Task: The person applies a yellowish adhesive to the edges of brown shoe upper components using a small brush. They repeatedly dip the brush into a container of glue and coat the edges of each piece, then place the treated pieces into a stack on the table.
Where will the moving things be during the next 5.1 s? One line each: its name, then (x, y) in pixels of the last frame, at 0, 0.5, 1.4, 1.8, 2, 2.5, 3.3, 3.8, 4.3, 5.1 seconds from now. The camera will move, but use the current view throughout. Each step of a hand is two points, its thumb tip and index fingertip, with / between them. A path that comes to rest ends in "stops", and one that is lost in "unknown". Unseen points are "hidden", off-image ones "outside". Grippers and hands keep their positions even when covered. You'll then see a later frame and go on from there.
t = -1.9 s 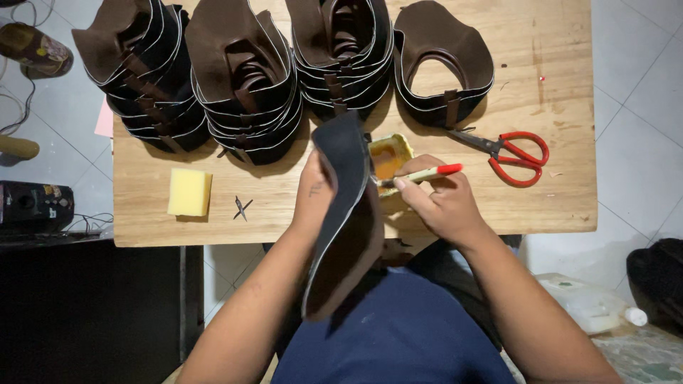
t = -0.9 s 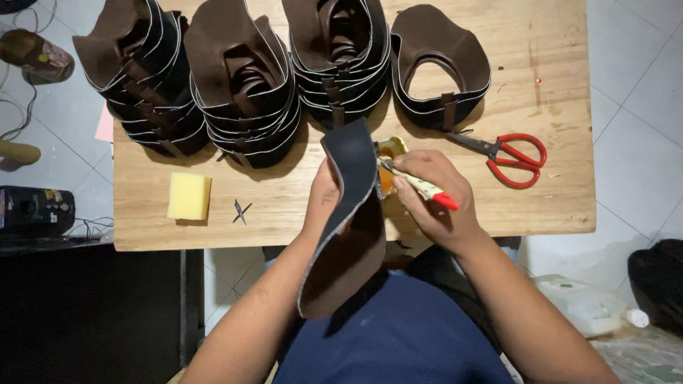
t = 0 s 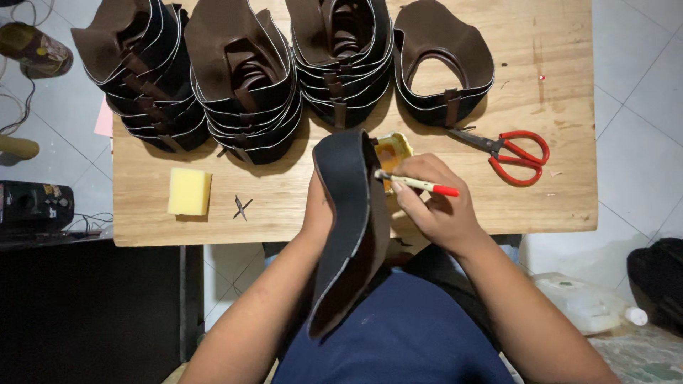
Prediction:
small brush with red-tipped handle: (417, 183) (429, 177) (434, 174) (428, 181) (421, 182) (419, 158) (441, 167) (433, 165) (429, 179) (439, 181)
brown and black shoe upper: (349, 226) (346, 234) (344, 229) (349, 224) (357, 220) (348, 221) (347, 202) (359, 206) (351, 202) (340, 190)
left hand: (355, 172)/(356, 154) (364, 177)/(364, 170) (372, 191)/(373, 183) (371, 192)/(364, 182) (374, 196)/(364, 177) (367, 206)/(362, 183) (365, 198)/(362, 191) (376, 202)/(379, 183) (368, 197)/(371, 185) (366, 191)/(362, 186)
right hand: (400, 191)/(399, 180) (404, 182)/(405, 170) (411, 180)/(410, 167) (405, 185)/(407, 169) (401, 188)/(399, 179) (407, 165)/(407, 149) (422, 173)/(418, 165) (416, 169)/(412, 160) (411, 190)/(407, 182) (419, 186)/(414, 172)

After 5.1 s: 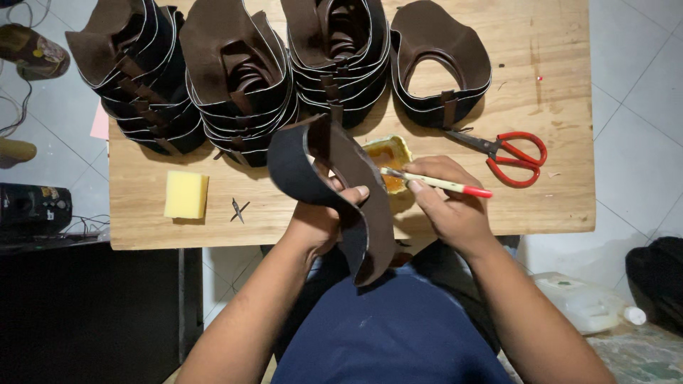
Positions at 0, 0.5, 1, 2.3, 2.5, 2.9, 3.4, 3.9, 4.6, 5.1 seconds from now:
small brush with red-tipped handle: (437, 182) (428, 180) (399, 164) (433, 187) (441, 183) (454, 176) (429, 180) (453, 166) (450, 175) (443, 186)
brown and black shoe upper: (337, 192) (339, 195) (328, 200) (321, 167) (322, 171) (324, 190) (327, 191) (327, 246) (321, 239) (325, 230)
left hand: (364, 193)/(360, 188) (365, 197)/(357, 172) (353, 209)/(360, 201) (356, 170)/(366, 165) (358, 174)/(365, 163) (362, 196)/(374, 191) (365, 201)/(377, 194) (366, 197)/(375, 198) (356, 200)/(367, 192) (367, 213)/(378, 210)
right hand: (417, 188)/(411, 174) (410, 186)/(404, 172) (390, 173)/(393, 167) (411, 196)/(407, 186) (420, 188)/(415, 180) (428, 180)/(423, 174) (408, 187)/(406, 180) (431, 172)/(425, 163) (425, 183)/(422, 173) (421, 197)/(414, 187)

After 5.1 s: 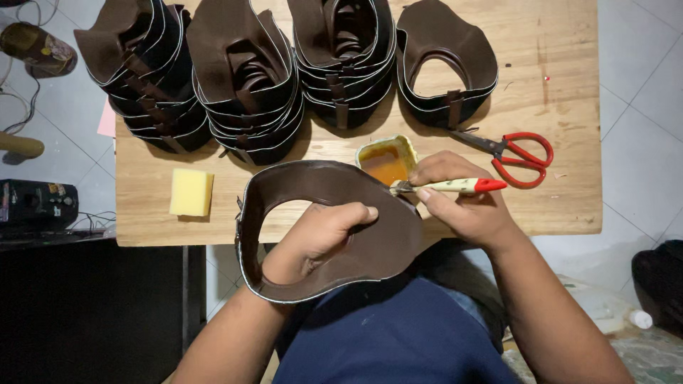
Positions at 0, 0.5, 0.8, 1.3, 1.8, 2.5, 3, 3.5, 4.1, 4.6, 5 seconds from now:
small brush with red-tipped handle: (448, 186) (426, 185) (410, 157) (452, 164) (452, 166) (460, 165) (455, 166) (447, 164) (444, 162) stops
brown and black shoe upper: (329, 229) (338, 236) (323, 241) (310, 230) (317, 238) (317, 241) (315, 228) (321, 235) (328, 246) (350, 230) (354, 230)
left hand: (371, 212)/(382, 210) (380, 224)/(385, 227) (342, 191)/(349, 183) (340, 196)/(351, 193) (352, 202)/(361, 202) (368, 202)/(381, 221) (363, 193)/(375, 195) (367, 204)/(378, 223) (367, 205)/(373, 212) (364, 194)/(374, 179) (368, 197)/(379, 174)
right hand: (426, 196)/(419, 187) (403, 196)/(400, 177) (398, 163)/(404, 149) (427, 176)/(427, 168) (425, 175)/(422, 167) (434, 170)/(430, 162) (431, 172)/(429, 162) (421, 170)/(419, 161) (418, 174)/(415, 167) (426, 168)/(420, 155) (417, 172)/(415, 159)

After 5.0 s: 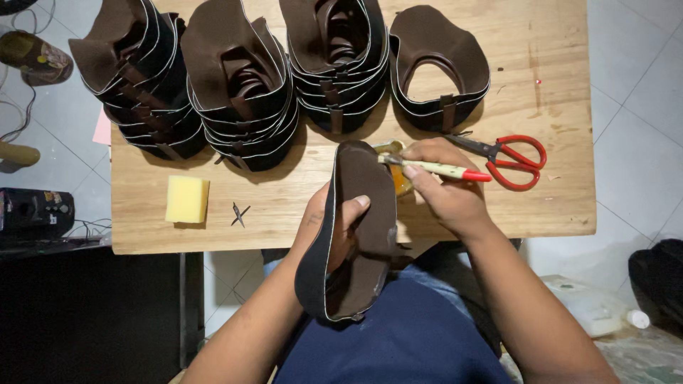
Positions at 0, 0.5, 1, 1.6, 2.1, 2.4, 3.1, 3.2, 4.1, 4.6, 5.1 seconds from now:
small brush with red-tipped handle: (435, 167) (439, 176) (445, 142) (424, 167) (425, 183) (425, 167) (420, 188) (423, 189) (417, 182) (424, 192) (433, 155)
brown and black shoe upper: (350, 235) (341, 218) (335, 203) (340, 207) (340, 206) (340, 215) (344, 210) (343, 209) (347, 217) (338, 204) (344, 215)
left hand: (363, 201)/(374, 178) (354, 187)/(366, 167) (337, 165)/(352, 166) (356, 182)/(364, 174) (356, 182)/(360, 172) (361, 193)/(369, 180) (360, 183)/(362, 171) (358, 182)/(360, 171) (365, 188)/(368, 182) (345, 169)/(348, 154) (361, 188)/(367, 171)
right hand: (412, 176)/(410, 163) (410, 183)/(411, 174) (421, 143)/(414, 130) (406, 170)/(400, 157) (401, 188)/(399, 176) (403, 174)/(398, 161) (400, 196)/(396, 184) (399, 193)/(396, 181) (397, 184)/(397, 170) (401, 196)/(398, 184) (411, 159)/(407, 145)

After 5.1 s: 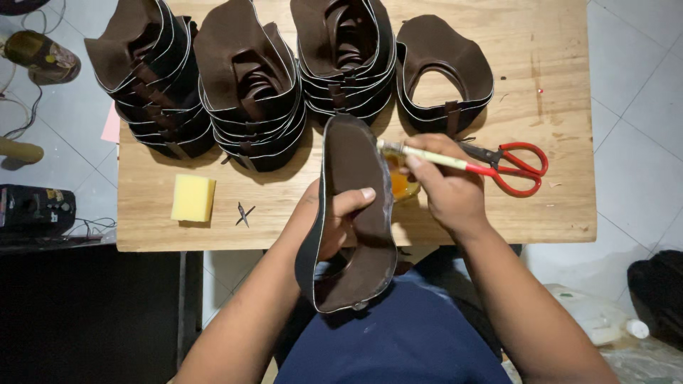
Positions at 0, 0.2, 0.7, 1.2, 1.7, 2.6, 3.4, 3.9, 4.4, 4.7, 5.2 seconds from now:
small brush with red-tipped handle: (438, 159) (469, 150) (441, 166) stops
brown and black shoe upper: (349, 217) (343, 203) (334, 196) (349, 188) (455, 64) (458, 52) outside outside outside stops
left hand: (366, 190)/(372, 173) (349, 174)/(348, 158) (329, 161)/(332, 152) (355, 153)/(356, 145) (328, 183)/(323, 168) (338, 122)/(362, 76) (318, 255)/(317, 231) (320, 258)/(320, 241) (322, 241)/(321, 231) (337, 215)/(335, 208) (351, 247)/(341, 206)
right hand: (416, 163)/(412, 149) (443, 147)/(440, 136) (439, 157)/(430, 167) (396, 267)/(391, 243) (462, 172)/(462, 158) (467, 135)/(471, 120) outside outside outside (438, 136)/(432, 141) (425, 245)/(432, 208)

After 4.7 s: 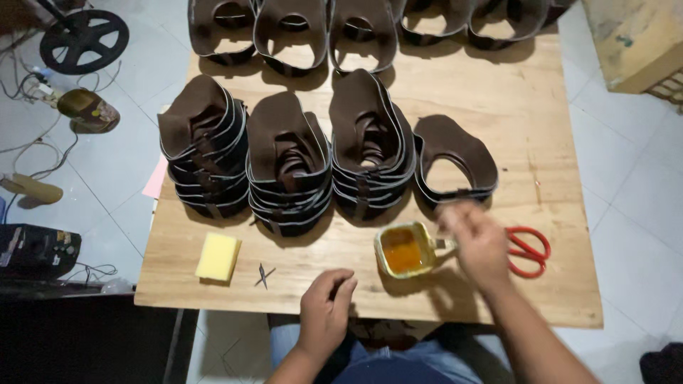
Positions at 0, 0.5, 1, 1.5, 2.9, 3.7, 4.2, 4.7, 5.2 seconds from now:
small brush with red-tipped handle: (446, 244) (446, 244) (446, 244) (446, 244) (446, 244) (446, 244) (452, 240) (470, 238) (445, 240)
brown and black shoe upper: (455, 162) (455, 162) (455, 162) (455, 162) (389, 216) (332, 282) (377, 253) (348, 263) (325, 272)
brown and black shoe upper: hidden hidden hidden hidden (282, 252) (281, 284) stops
left hand: (352, 282)/(350, 275) (360, 316)/(354, 272) (347, 302)/(350, 273) (348, 299)/(352, 271) (303, 278)/(320, 268) (355, 301)/(377, 291) (356, 282)/(363, 254) (350, 279)/(357, 255) (348, 267)/(355, 266)
right hand: (449, 215)/(444, 219) (434, 318)/(441, 282) (431, 318)/(435, 291) (463, 215)/(478, 187) (409, 296)/(411, 289) (395, 347)/(395, 331) (447, 214)/(435, 227) (455, 228)/(446, 223) (430, 243)/(436, 234)

